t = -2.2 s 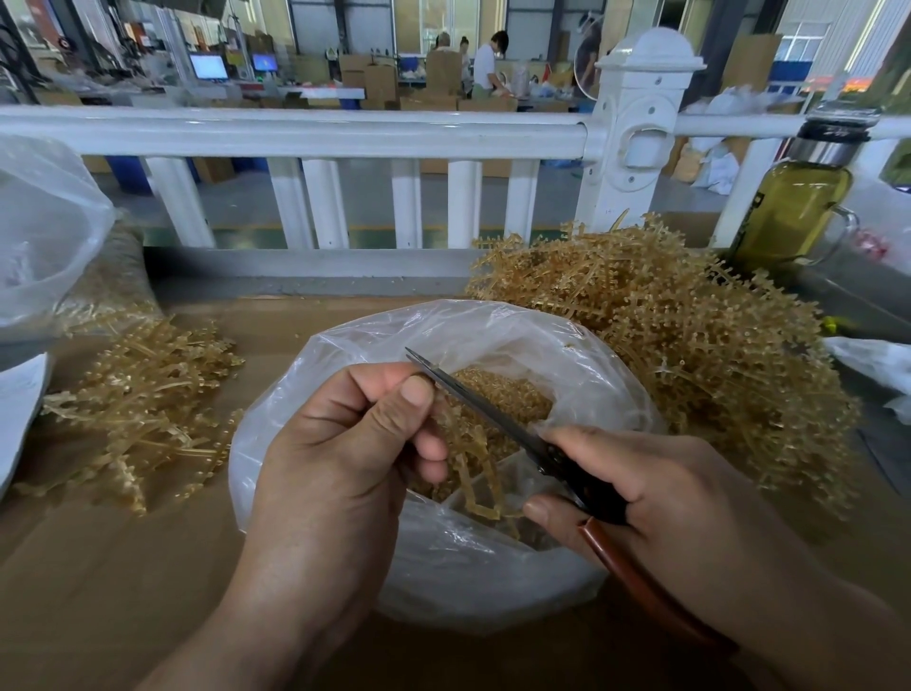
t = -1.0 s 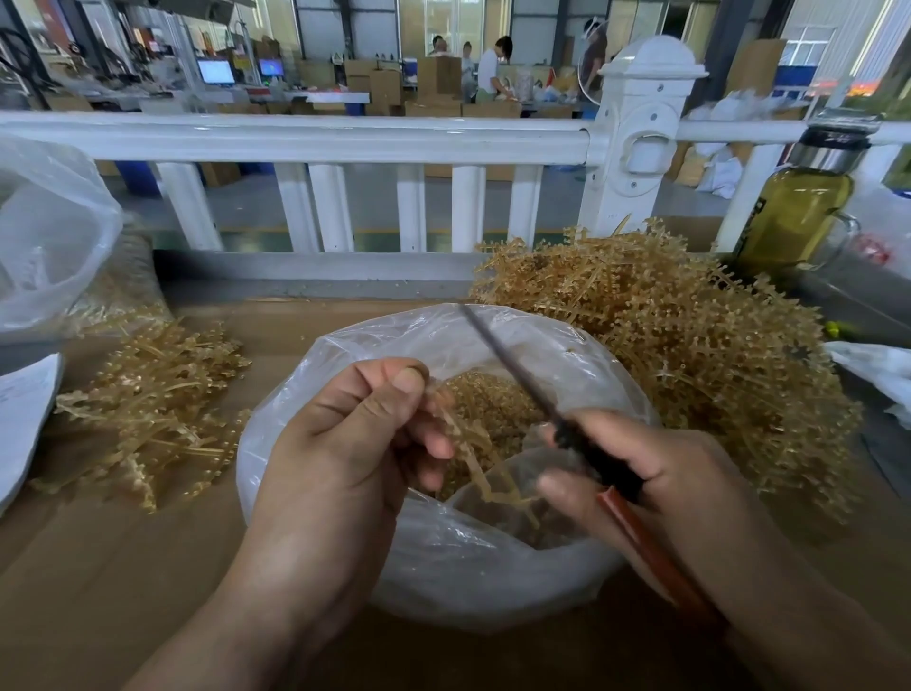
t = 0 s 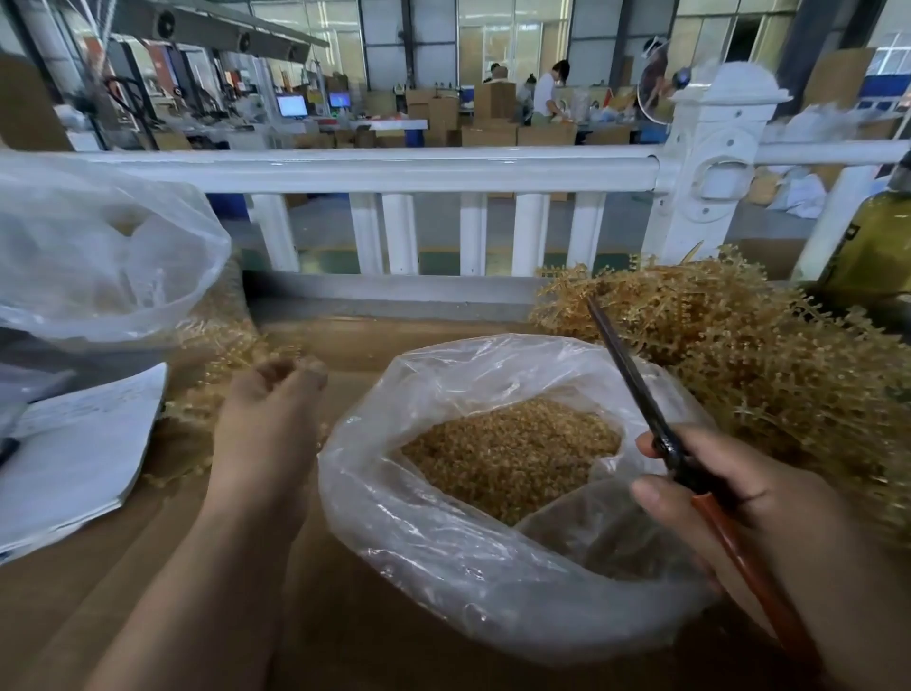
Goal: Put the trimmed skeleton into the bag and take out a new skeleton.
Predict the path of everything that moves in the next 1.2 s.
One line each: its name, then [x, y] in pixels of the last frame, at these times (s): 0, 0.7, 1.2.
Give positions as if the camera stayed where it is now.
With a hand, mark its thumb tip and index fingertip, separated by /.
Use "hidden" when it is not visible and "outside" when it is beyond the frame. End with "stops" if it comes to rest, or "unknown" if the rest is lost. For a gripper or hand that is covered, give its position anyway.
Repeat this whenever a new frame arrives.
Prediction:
scissors with red-brown handles: [689, 474] [675, 482] [667, 503]
left hand: [320, 361]/[312, 357] [515, 449]/[508, 464] [539, 477]/[521, 486]
right hand: [632, 487]/[621, 439] [636, 514]/[639, 442] [642, 518]/[638, 445]

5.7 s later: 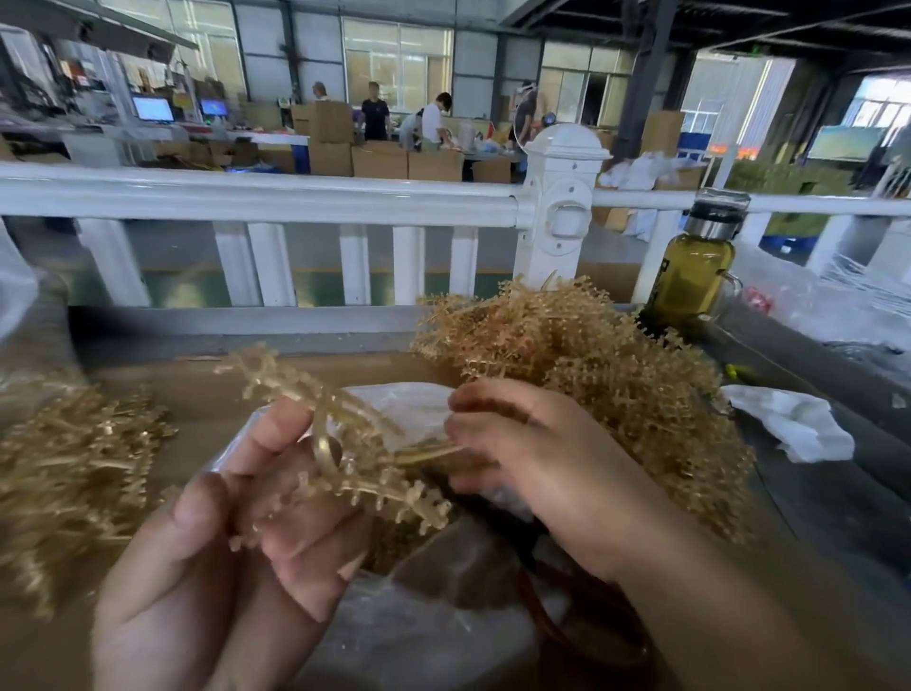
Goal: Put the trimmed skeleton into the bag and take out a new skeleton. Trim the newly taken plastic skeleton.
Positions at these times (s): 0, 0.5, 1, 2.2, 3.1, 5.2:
scissors with red-brown handles: [524, 553] [524, 553] [524, 553] [524, 553] [538, 532] hidden
amber plastic skeleton: [349, 453] [325, 477] [373, 478] [404, 524] [372, 479] hidden
right hand: [448, 421]/[436, 403] [376, 546]/[335, 492] [413, 451]/[391, 443] [447, 496]/[450, 425] [519, 534]/[539, 489] unknown

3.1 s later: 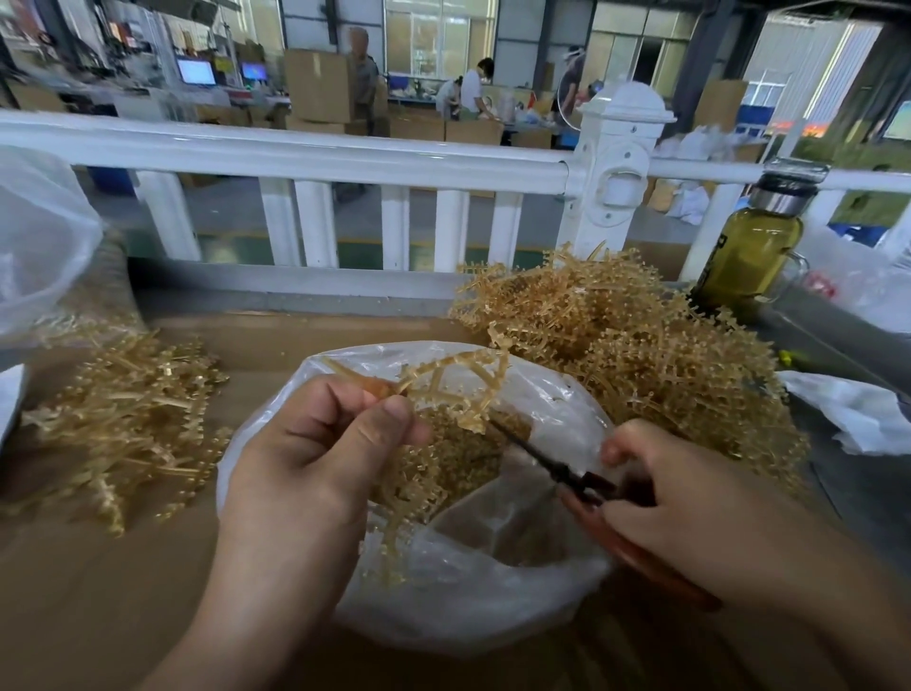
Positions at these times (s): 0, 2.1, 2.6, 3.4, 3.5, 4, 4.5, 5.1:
scissors with red-brown handles: [589, 490] hidden [559, 543] [555, 534] [549, 540] [626, 464] [580, 450] [572, 411]
amber plastic skeleton: [434, 420] hidden [477, 453] [463, 462] [462, 471] [379, 436] [428, 485] [375, 413]

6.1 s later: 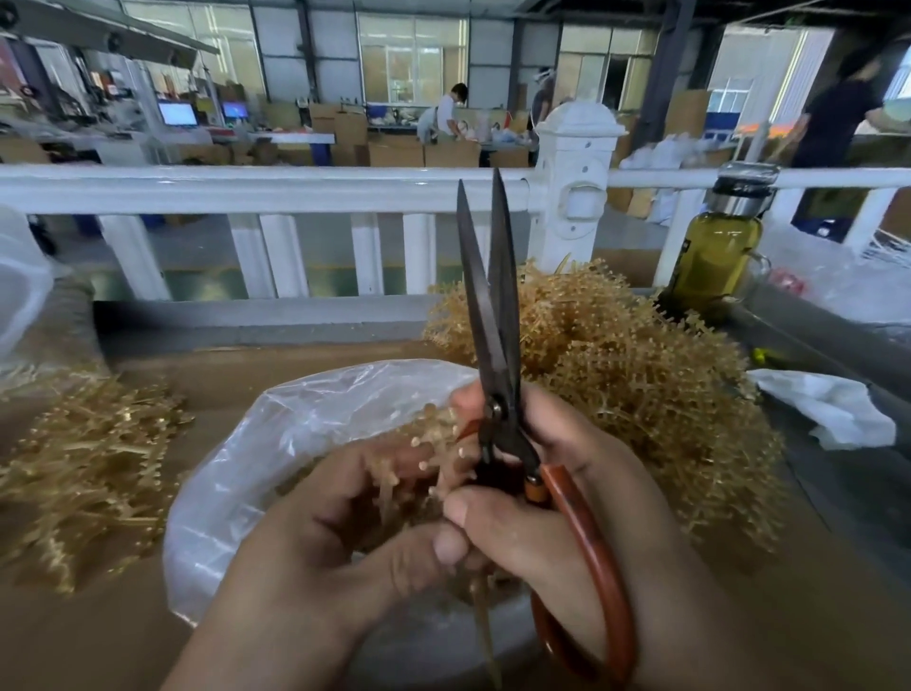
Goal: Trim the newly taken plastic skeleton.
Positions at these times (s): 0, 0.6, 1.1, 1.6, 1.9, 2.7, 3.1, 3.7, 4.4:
scissors with red-brown handles: [512, 453] [499, 486] [511, 476] [507, 485] [499, 495] [515, 479] [498, 512] [509, 521] [512, 525]
amber plastic skeleton: [434, 484] [412, 488] [413, 480] [408, 481] [389, 477] [329, 434] [330, 452] [340, 455] [345, 457]
left hand: [487, 587]/[459, 469] [468, 579]/[436, 505] [478, 566]/[440, 507] [452, 530]/[439, 502] [432, 495]/[426, 485] [361, 424]/[352, 421] [348, 440]/[362, 445] [374, 474]/[378, 458] [375, 474]/[387, 466]
right hand: [443, 494]/[438, 487] [438, 547]/[431, 450] [439, 518]/[444, 428] [455, 533]/[437, 456] [428, 541]/[428, 451] [472, 554]/[457, 432] [452, 584]/[451, 461] [454, 578]/[472, 496] [459, 586]/[466, 491]

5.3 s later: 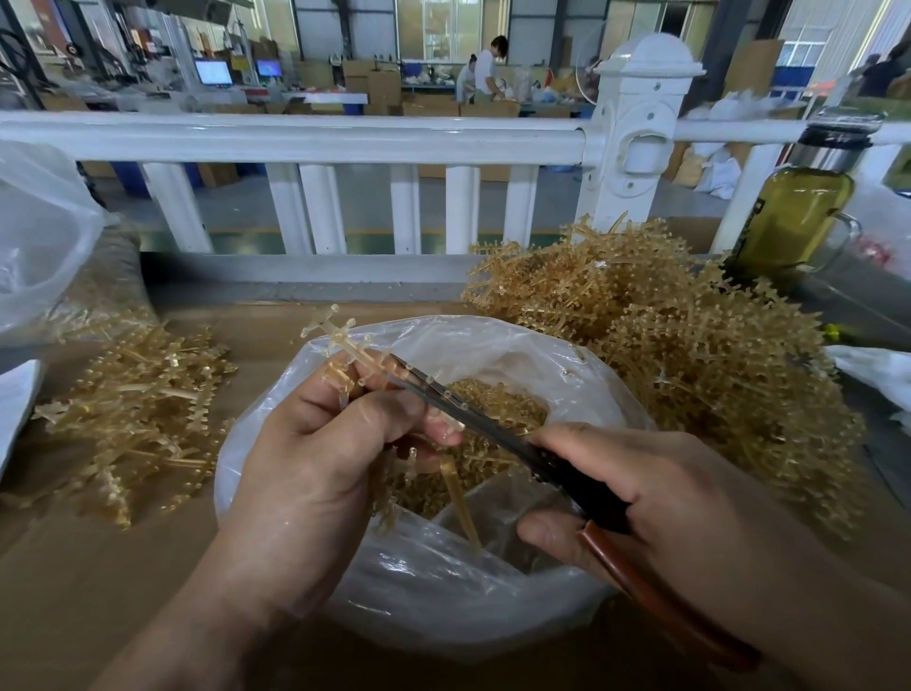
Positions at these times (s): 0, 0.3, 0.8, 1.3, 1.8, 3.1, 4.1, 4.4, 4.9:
amber plastic skeleton: [403, 399] [403, 398] [406, 399] [408, 400] [412, 403] [417, 402] [442, 416] [463, 420] [464, 421]
left hand: [416, 409]/[435, 404] [423, 407]/[431, 397] [416, 396]/[437, 394] [418, 398]/[434, 397] [419, 410]/[429, 404] [427, 387]/[425, 397] [422, 393]/[424, 387] [452, 405]/[457, 407] [457, 405]/[456, 399]
right hand: [520, 524]/[542, 490] [521, 517]/[542, 491] [521, 507]/[551, 487] [526, 503]/[561, 494] [530, 512]/[552, 485] [536, 499]/[565, 477] [526, 517]/[526, 448] [512, 520]/[509, 446] [509, 510]/[514, 453]

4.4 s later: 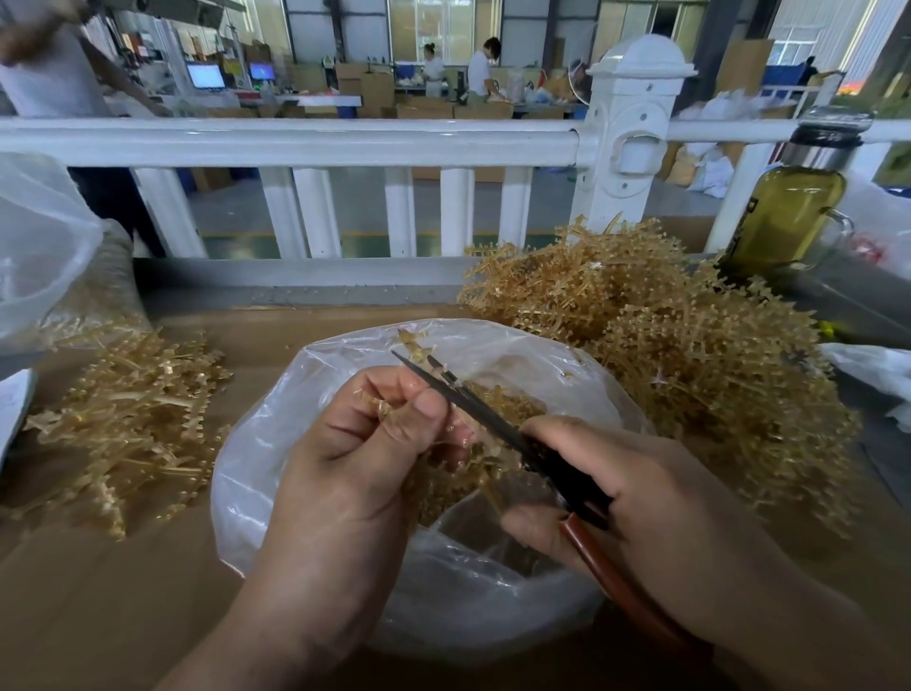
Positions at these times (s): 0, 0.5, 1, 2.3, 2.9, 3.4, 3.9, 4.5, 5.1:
scissors with red-brown handles: [564, 482] [559, 476] [563, 480] [551, 482] stops
amber plastic skeleton: [455, 425] [456, 426] [461, 430] [443, 432] [450, 437] [445, 432] [445, 443] [449, 453] [452, 454]
left hand: [444, 410]/[449, 412] [449, 409]/[448, 403] [445, 407]/[448, 406] [419, 387]/[412, 388] [414, 385]/[417, 401] [419, 387]/[420, 397] [403, 380]/[410, 400] [411, 378]/[411, 398] [414, 392]/[420, 400]
right hand: [505, 524]/[503, 450] [502, 514]/[507, 456] [505, 500]/[518, 469] [492, 498]/[509, 475] [496, 496]/[519, 485] [494, 493]/[516, 481] [498, 493]/[511, 478] [492, 501]/[504, 475] [496, 497]/[508, 482]

